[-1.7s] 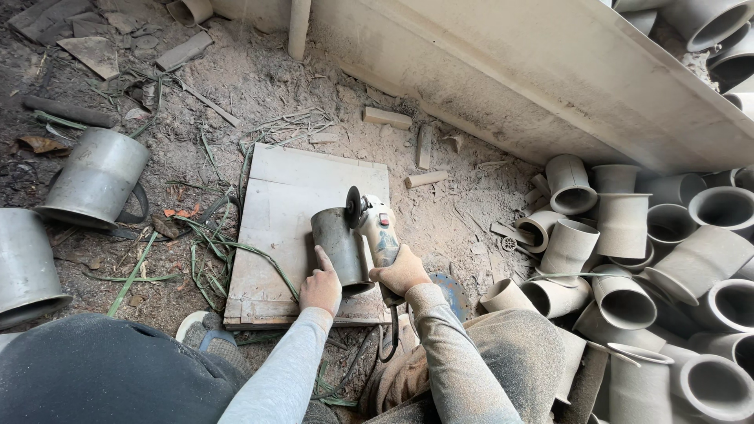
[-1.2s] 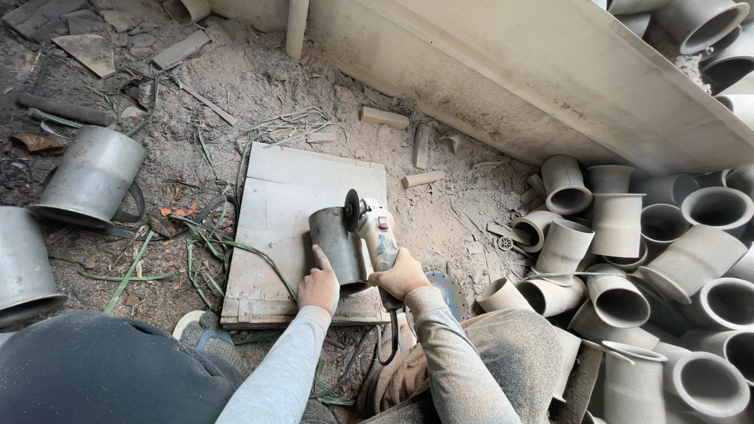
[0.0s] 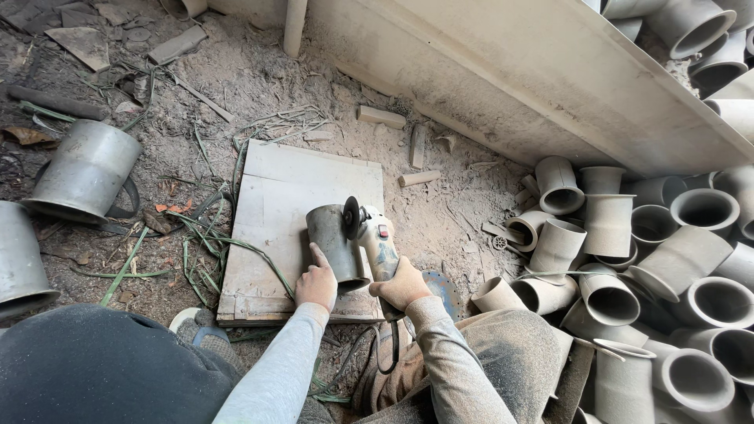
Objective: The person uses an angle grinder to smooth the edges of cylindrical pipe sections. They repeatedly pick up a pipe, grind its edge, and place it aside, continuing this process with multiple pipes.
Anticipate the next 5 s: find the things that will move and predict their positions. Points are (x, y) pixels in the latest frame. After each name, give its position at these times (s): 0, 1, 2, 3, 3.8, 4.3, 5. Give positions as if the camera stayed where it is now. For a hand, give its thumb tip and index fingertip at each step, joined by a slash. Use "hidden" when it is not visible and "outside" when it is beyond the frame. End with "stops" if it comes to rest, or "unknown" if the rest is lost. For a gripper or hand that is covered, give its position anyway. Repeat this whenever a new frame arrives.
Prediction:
angle grinder: (378, 244) (381, 253) (383, 260) (385, 269) (386, 275) (386, 279) (387, 283)
right hand: (373, 290)/(395, 269) (377, 300)/(399, 278) (377, 309)/(400, 286) (380, 319)/(401, 296) (380, 324)/(404, 302) (381, 330)/(405, 308) (381, 334)/(405, 312)

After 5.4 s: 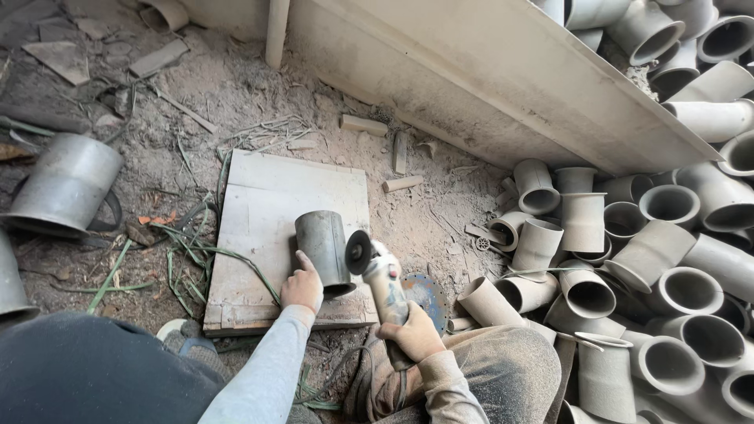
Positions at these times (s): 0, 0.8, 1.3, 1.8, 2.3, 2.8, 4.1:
angle grinder: (385, 283) (419, 271) (391, 257) (385, 256) (400, 254) (367, 223) (364, 221)
grey flanged pipe section: (8, 280) (8, 280) (8, 280) (132, 237) (337, 260) (332, 253) (331, 249)
left hand: (307, 277)/(294, 249) (382, 41)/(380, 3) outside (105, 231)/(95, 230) (322, 293)/(311, 254) (317, 283)/(308, 251) (321, 280)/(310, 249)
right hand: (380, 329)/(394, 314) (406, 307)/(409, 309) (385, 292)/(386, 291) (376, 294)/(382, 289) (389, 297)/(403, 284) (361, 262)/(381, 249) (358, 264)/(380, 246)

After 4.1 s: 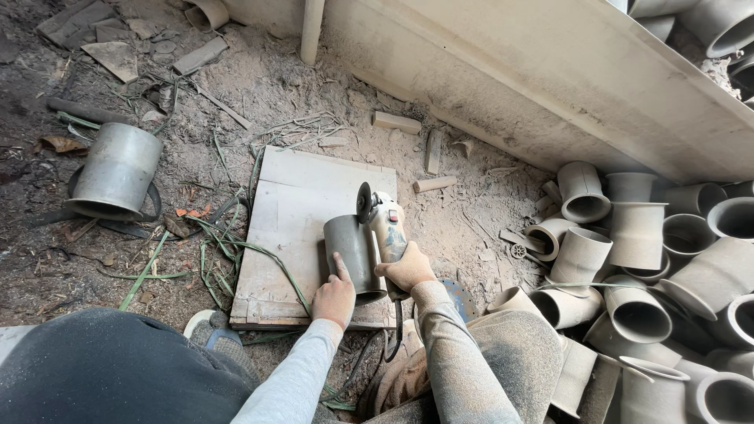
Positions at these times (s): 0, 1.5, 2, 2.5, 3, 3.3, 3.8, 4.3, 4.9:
angle grinder: (388, 228) (391, 238) (392, 241) (393, 246) (395, 251) (396, 252) (396, 257) (398, 262) (399, 268)
right hand: (379, 272)/(403, 254) (383, 283)/(405, 264) (384, 287)/(408, 267) (386, 293)/(410, 272) (389, 297)/(413, 277) (389, 300)/(413, 279) (390, 306)/(415, 286) (392, 311)/(416, 288) (392, 319)/(417, 296)

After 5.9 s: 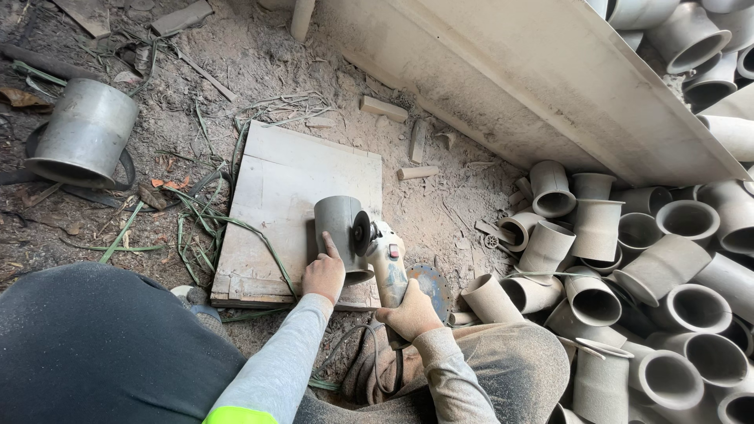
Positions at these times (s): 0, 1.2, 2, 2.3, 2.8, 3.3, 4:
angle grinder: (388, 263) (389, 275) (389, 280) (390, 286) (422, 292) (426, 282) (349, 240)
grey flanged pipe section: (342, 237) (341, 237) (342, 236) (340, 236) (337, 299) hidden hidden
left hand: (330, 263)/(321, 231) (331, 262)/(322, 231) (332, 262)/(322, 232) (329, 261)/(322, 231) (339, 260)/(341, 256) unknown
right hand: (378, 313)/(404, 293) (380, 327)/(406, 306) (380, 330)/(407, 312) (384, 334)/(407, 317) (404, 323)/(410, 319) (407, 312)/(410, 308) (341, 296)/(360, 273)

